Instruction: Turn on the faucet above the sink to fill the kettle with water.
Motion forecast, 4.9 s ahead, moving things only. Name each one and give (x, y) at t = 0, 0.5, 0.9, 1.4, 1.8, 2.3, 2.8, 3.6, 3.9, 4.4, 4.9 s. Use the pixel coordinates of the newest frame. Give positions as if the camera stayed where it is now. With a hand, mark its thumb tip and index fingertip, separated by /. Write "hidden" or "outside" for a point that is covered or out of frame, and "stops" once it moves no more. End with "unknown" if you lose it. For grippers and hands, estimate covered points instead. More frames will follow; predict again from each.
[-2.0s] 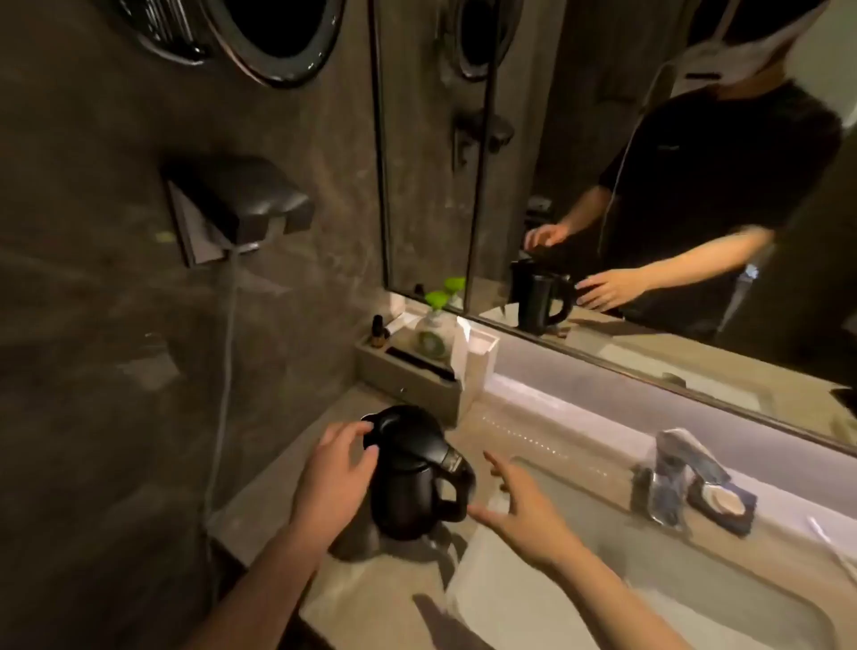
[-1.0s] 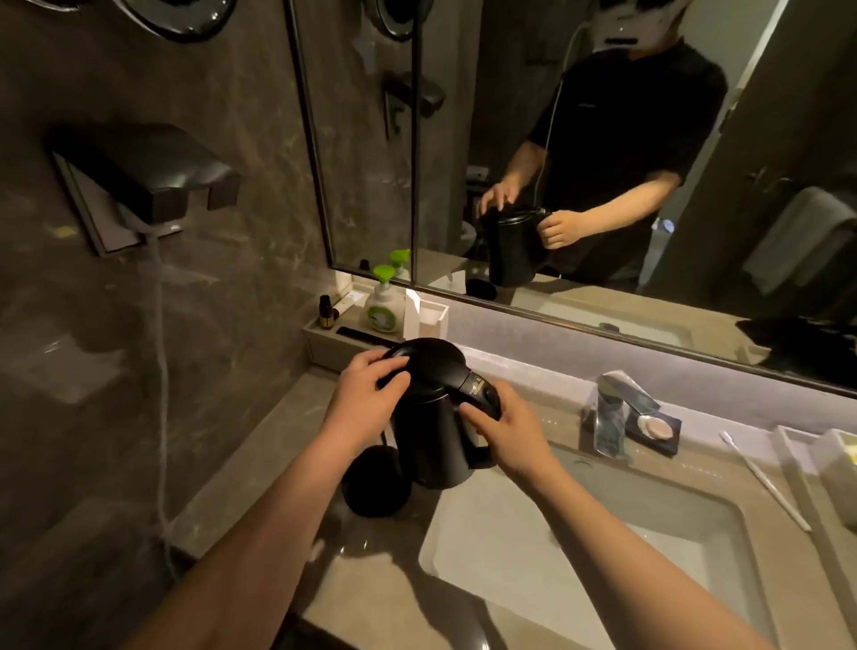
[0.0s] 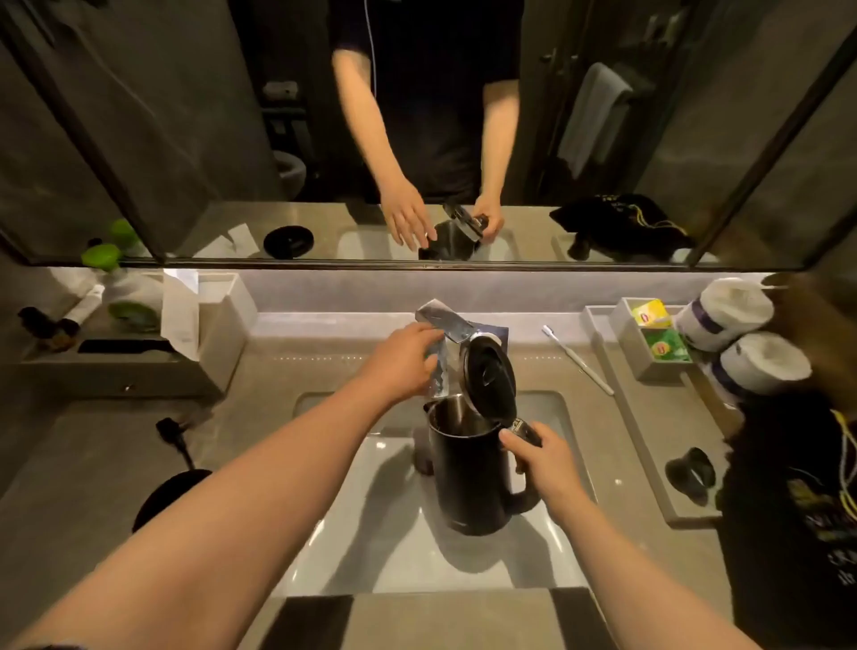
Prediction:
black electric kettle: (470, 458) (456, 435) (450, 427) (449, 431) (449, 432) (449, 433) stops
left hand: (435, 356)/(441, 331) (448, 343)/(454, 329) (452, 321)/(451, 316) (428, 337)/(448, 315) (434, 341)/(447, 313) (431, 342)/(445, 312) stops
right hand: (500, 433)/(507, 444) (487, 419)/(497, 426) (483, 409)/(488, 416) (481, 411)/(487, 419) (481, 410)/(486, 418) (480, 413)/(487, 421) (481, 414)/(488, 422) (480, 417)/(489, 427) stops

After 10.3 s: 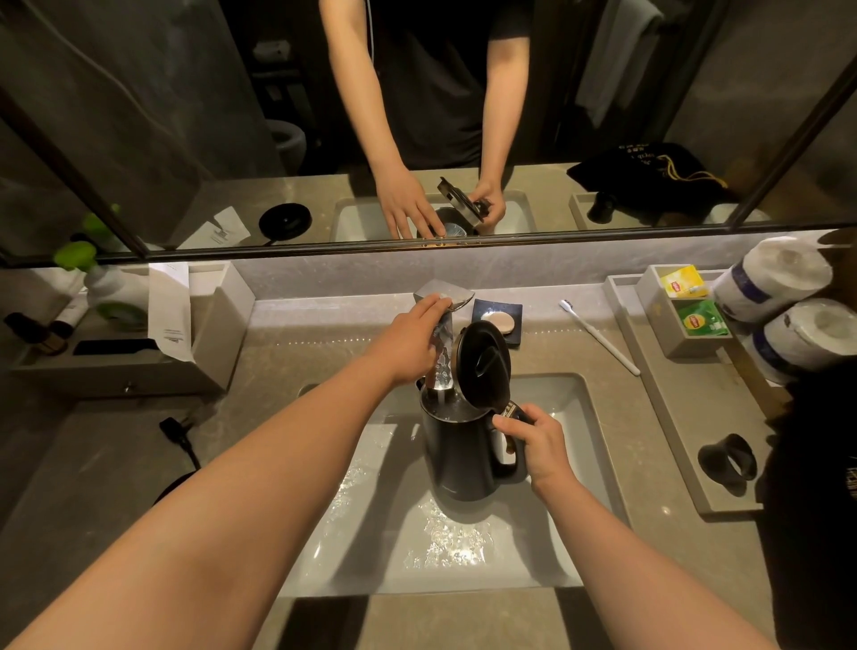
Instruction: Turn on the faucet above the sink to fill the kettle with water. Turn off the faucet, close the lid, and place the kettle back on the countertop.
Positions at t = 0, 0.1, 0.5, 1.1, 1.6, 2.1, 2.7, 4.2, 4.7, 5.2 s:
black electric kettle: (462, 434) (463, 434) (461, 434) (463, 435) (462, 435) (462, 436) (465, 438) (342, 493) (119, 547) (102, 521)
left hand: (432, 342)/(446, 294) (432, 343)/(445, 294) (432, 344)/(446, 294) (428, 337)/(451, 294) (429, 333)/(452, 294) (427, 336)/(454, 298) (430, 343)/(457, 314) (258, 450)/(273, 423) (13, 570)/(1, 527) (6, 534)/outside
right hand: (493, 423)/(502, 425) (495, 422)/(502, 425) (494, 422)/(503, 426) (496, 423)/(506, 427) (495, 424)/(506, 427) (494, 426)/(506, 428) (499, 431)/(511, 431) (404, 471)/(412, 449) (188, 510)/(208, 493) (159, 481)/(171, 465)

